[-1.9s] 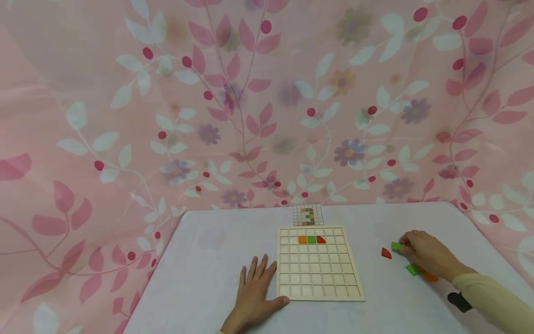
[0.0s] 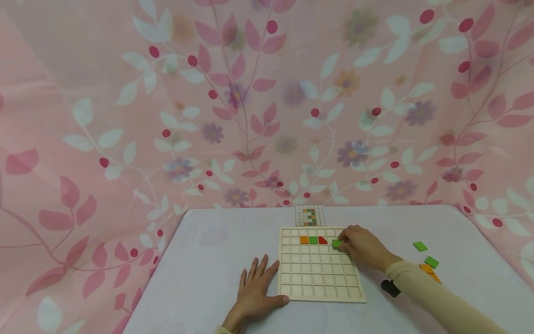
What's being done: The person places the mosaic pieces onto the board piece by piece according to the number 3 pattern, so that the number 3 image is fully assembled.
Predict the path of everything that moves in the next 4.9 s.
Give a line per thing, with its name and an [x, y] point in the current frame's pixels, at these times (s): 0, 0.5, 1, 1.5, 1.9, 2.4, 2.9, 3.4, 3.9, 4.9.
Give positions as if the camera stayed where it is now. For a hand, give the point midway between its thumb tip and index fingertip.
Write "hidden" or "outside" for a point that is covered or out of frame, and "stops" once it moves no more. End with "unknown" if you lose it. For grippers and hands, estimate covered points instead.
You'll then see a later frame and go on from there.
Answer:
green square mosaic tile: [337, 244] [328, 248] stops
right hand: [339, 246] [330, 250] [326, 252] [326, 253] [326, 254] [325, 256] [348, 252] [407, 260] [433, 269] [426, 271]

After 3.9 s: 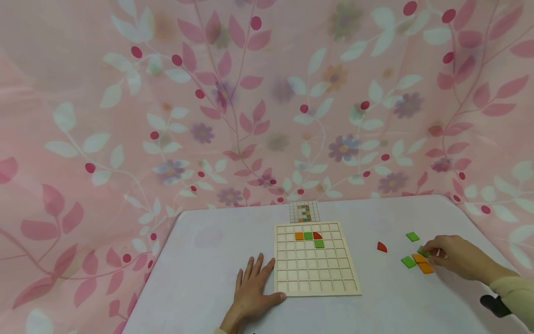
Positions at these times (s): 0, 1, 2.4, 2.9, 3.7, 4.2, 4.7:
orange square mosaic tile: [419, 258] [418, 259] [417, 258] [407, 255] [376, 250] [359, 250] [343, 249]
right hand: [426, 259] [419, 261] [419, 261] [410, 259] [377, 256] [360, 253] [343, 251]

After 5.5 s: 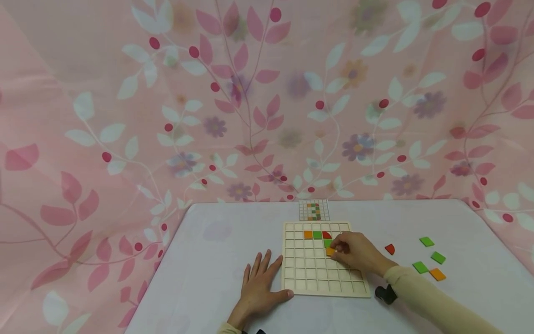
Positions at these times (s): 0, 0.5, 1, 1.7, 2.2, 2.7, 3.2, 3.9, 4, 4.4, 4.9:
right hand: [330, 255] [331, 254] [332, 254] [331, 256] [332, 255] [362, 251] [403, 259] [420, 269] stops

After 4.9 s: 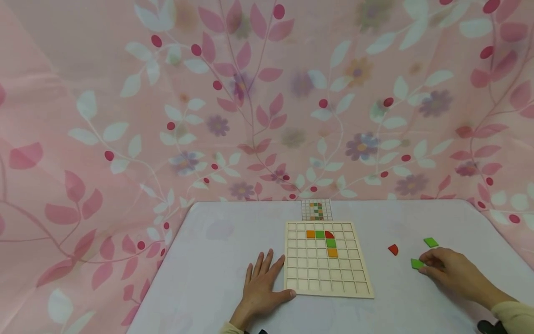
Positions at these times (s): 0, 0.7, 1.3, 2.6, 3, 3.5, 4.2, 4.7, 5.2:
green square mosaic tile: [417, 264] [399, 259] [377, 257] [341, 251] [332, 249] [324, 252] stops
right hand: [421, 268] [401, 264] [379, 262] [342, 255] [334, 252] [325, 255] stops

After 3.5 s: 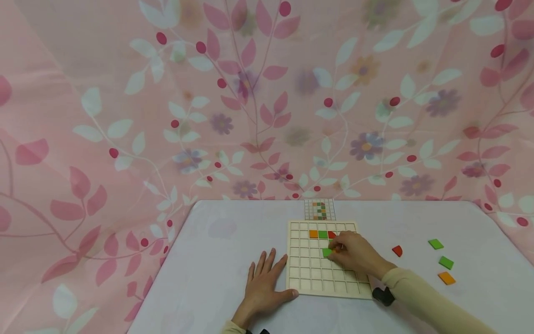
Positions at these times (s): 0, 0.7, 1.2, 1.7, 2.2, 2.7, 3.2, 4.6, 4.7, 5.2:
right hand: [328, 255] [327, 255] [326, 256] [325, 256] [325, 256] [324, 255] [325, 255] [414, 253] [423, 251] [442, 246]

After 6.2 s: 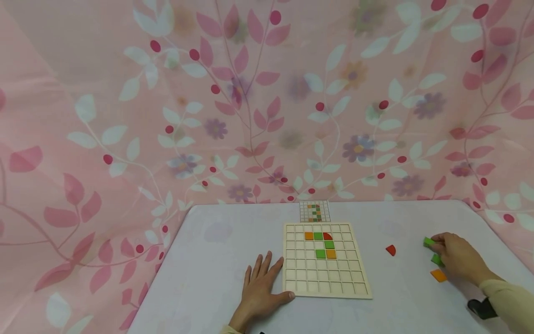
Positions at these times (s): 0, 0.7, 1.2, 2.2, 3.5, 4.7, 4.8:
green square mosaic tile: [429, 242] [396, 246] [374, 256] [346, 260] [332, 263] stops
right hand: [435, 245] [399, 249] [377, 259] [346, 262] [333, 268] stops

